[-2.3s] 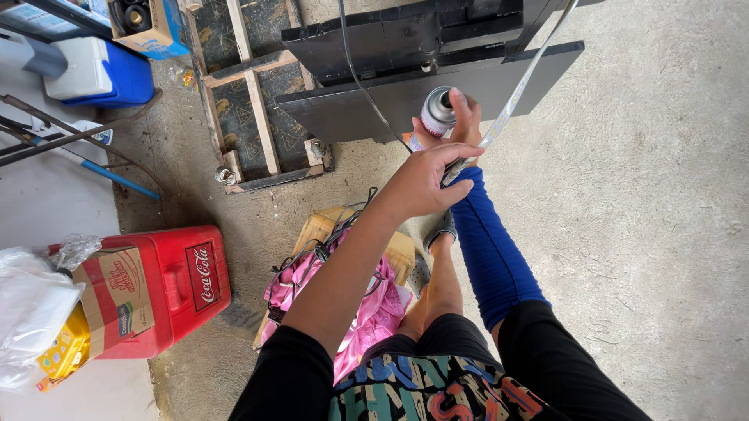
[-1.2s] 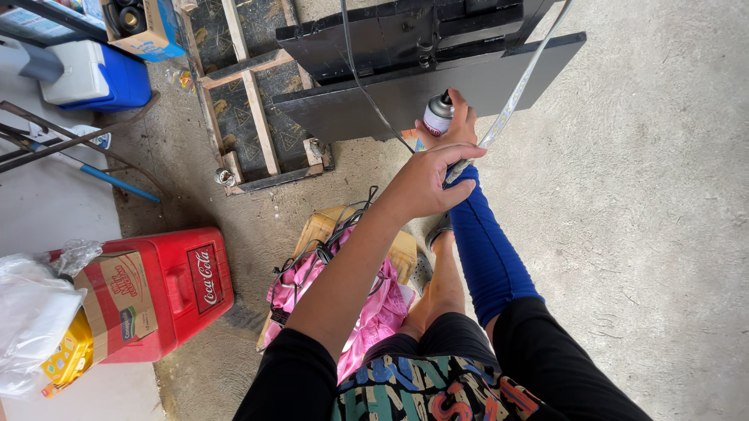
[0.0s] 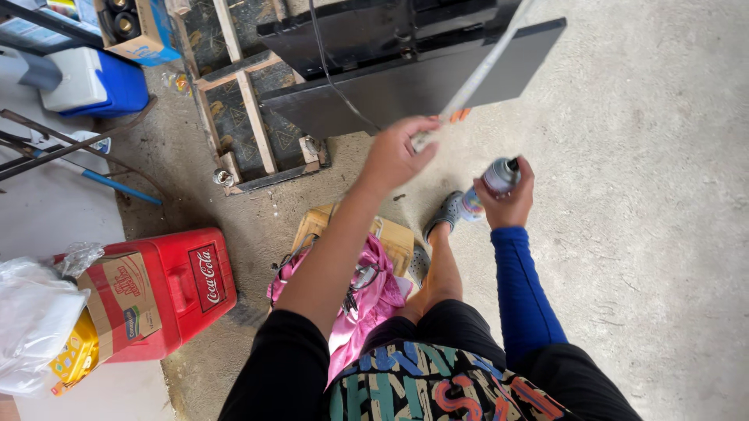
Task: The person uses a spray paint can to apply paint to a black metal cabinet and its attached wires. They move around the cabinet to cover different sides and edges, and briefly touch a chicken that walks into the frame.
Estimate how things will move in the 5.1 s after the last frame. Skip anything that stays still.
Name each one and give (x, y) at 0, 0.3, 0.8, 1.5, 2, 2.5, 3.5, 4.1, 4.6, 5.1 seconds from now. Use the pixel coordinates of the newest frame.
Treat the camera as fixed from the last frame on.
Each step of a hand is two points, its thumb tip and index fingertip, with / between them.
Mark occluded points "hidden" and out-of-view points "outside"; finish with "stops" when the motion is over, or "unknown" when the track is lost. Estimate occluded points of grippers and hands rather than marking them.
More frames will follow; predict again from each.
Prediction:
spray paint can: (489, 187) (538, 250) (745, 258) outside outside outside outside outside outside outside
flat white cable: (477, 72) (456, 55) stops
thin black wire: (332, 84) (416, 102) (416, 102) (416, 102) (416, 102) hidden hidden hidden hidden hidden
left hand: (435, 147)/(437, 126) (420, 205)/(422, 187) (455, 298)/(440, 289) outside outside outside outside outside outside outside
right hand: (471, 175)/(522, 146) (523, 241)/(577, 217) (719, 252)/outside outside outside outside outside outside outside outside

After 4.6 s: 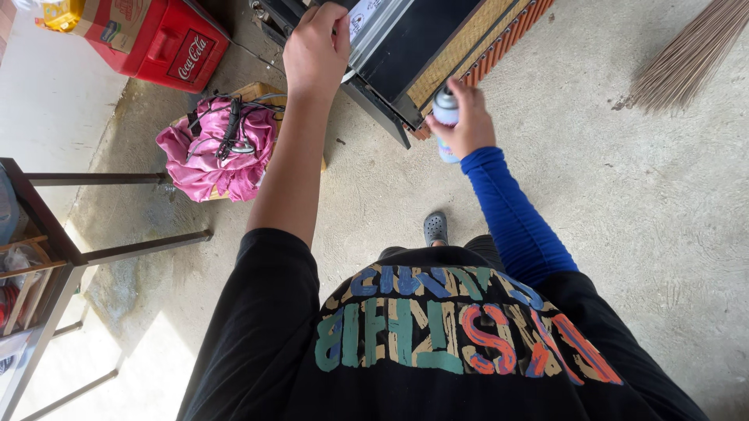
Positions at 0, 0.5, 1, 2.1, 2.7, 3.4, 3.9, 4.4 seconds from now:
spray paint can: (446, 120) (451, 116) (452, 115) (488, 77) (501, 61) (542, 28) (546, 10) (513, 35)
white printed sticker sheet: (364, 16) (367, 16) (363, 19) (367, 10) outside outside outside outside
left hand: (347, 12)/(342, 12) (345, 14)/(343, 15) (344, 13)/(341, 14) (344, 13)/(341, 14) (344, 8)/(340, 11) outside outside outside
right hand: (421, 115)/(445, 70) (423, 110)/(448, 65) (425, 107)/(455, 61) (460, 60)/(499, 11) (474, 47)/outside (509, 15)/outside outside (492, 29)/outside

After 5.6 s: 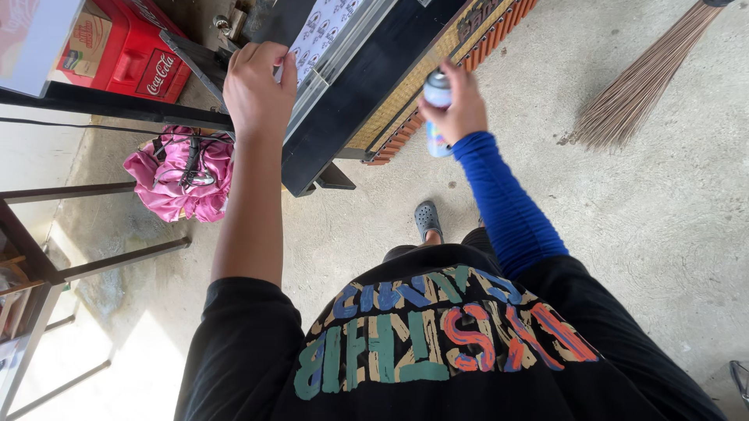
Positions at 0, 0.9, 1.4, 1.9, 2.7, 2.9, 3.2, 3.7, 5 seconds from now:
spray paint can: (438, 108) (495, 65) (515, 30) (483, 61) outside outside (539, 3) outside outside
white printed sticker sheet: (322, 33) (329, 25) (334, 22) (339, 25) (337, 16) (336, 1) outside (306, 83) (330, 66)
left hand: (289, 57)/(283, 58) (304, 45)/(297, 46) (315, 41)/(307, 42) (326, 32)/(320, 33) outside outside outside outside outside
right hand: (416, 99)/(441, 54) (469, 52)/(512, 1) (489, 14)/outside (459, 50)/outside outside outside outside outside outside

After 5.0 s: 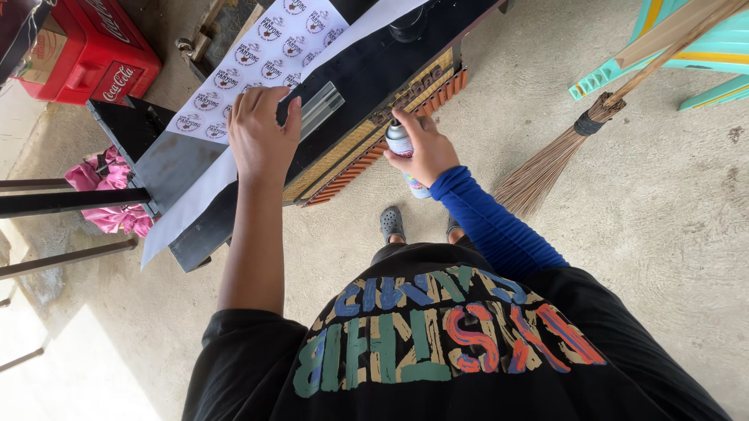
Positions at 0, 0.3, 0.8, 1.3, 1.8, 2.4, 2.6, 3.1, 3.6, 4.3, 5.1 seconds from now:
spray paint can: (405, 154) (398, 153) (450, 130) (483, 81) (480, 35) (483, 31) (493, 41) (504, 67) (505, 83) (455, 109) (477, 99)
white printed sticker sheet: (355, 35) (355, 33) (357, 34) (380, 18) outside outside outside outside (345, 4) (390, 6) (401, 3)
left hand: (294, 100)/(284, 93) (295, 100)/(286, 92) (292, 105)/(282, 98) (339, 45)/(324, 33) (331, 11)/(321, 7) (329, 5)/(318, 1) (330, 6)/(320, 4) outside outside (341, 46)/(333, 37) (336, 49)/(326, 40)
right hand: (388, 151)/(397, 107) (380, 148)/(387, 105) (432, 122)/(457, 76) (467, 65)/(488, 12) (461, 32)/outside (463, 29)/outside (473, 39)/outside (479, 64)/(485, 2) (485, 72)/(513, 14) (438, 109)/(456, 64) (463, 89)/(492, 44)

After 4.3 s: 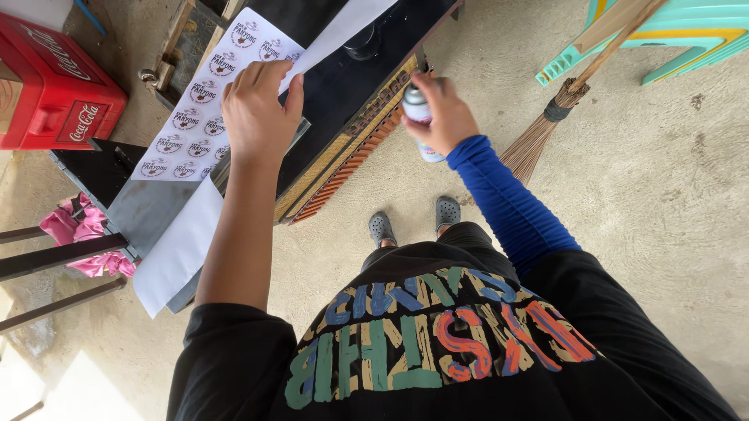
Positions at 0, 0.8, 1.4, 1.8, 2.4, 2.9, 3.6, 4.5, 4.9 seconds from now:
spray paint can: (421, 119) (442, 107) (456, 98) (455, 80) (419, 124) (454, 99) (394, 170) (385, 170) (403, 149)
white printed sticker sheet: (178, 248) (178, 248) (178, 248) (178, 248) (178, 248) (178, 248) (178, 248) (172, 268) (172, 264)
white printed sticker sheet: (339, 33) (352, 33) (355, 39) (355, 39) (355, 39) (355, 39) (355, 39) hidden hidden
left hand: (296, 76)/(287, 69) (291, 82)/(280, 74) (307, 106)/(300, 100) (299, 120)/(294, 117) (287, 131)/(284, 129) (284, 134)/(280, 131) (274, 144)/(271, 141) (231, 209)/(228, 207) (205, 246)/(206, 249)
right hand: (405, 121)/(416, 76) (427, 98)/(448, 52) (440, 86)/(470, 39) (436, 73)/(463, 25) (402, 119)/(412, 73) (438, 87)/(465, 41) (381, 173)/(376, 134) (370, 167)/(375, 125) (396, 139)/(402, 102)

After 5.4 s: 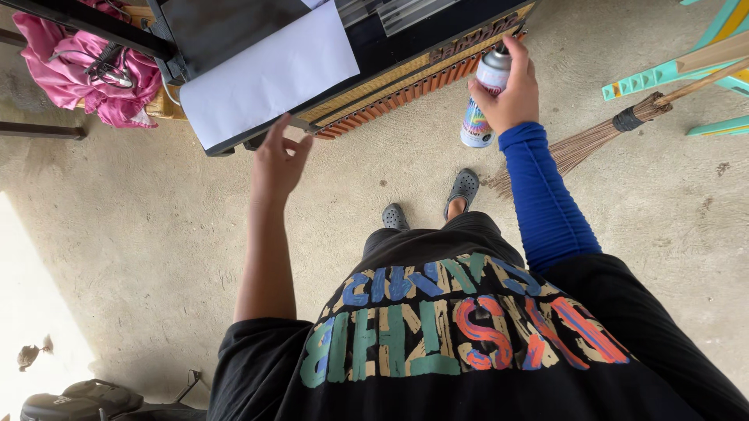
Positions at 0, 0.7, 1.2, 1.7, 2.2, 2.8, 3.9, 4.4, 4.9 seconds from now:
spray paint can: (486, 96) (470, 95) (415, 129) (383, 145) (441, 105) (444, 102) (297, 170) (310, 216) (290, 211)
white printed sticker sheet: (269, 80) (248, 69) (242, 65) (236, 60) (231, 56) (216, 60) (175, 104) (166, 110) (157, 116)
left hand: (311, 139)/(289, 119) (254, 119)/(226, 93) (243, 114)/(213, 87) (236, 111)/(206, 82) (232, 107)/(202, 77) (217, 110)/(184, 78) (194, 122)/(162, 94) unknown
right hand: (474, 81)/(508, 40) (451, 80)/(470, 33) (400, 119)/(413, 72) (373, 135)/(378, 94) (421, 88)/(438, 45) (427, 89)/(445, 41) (284, 166)/(275, 128) (301, 205)/(295, 174) (281, 197)/(275, 165)

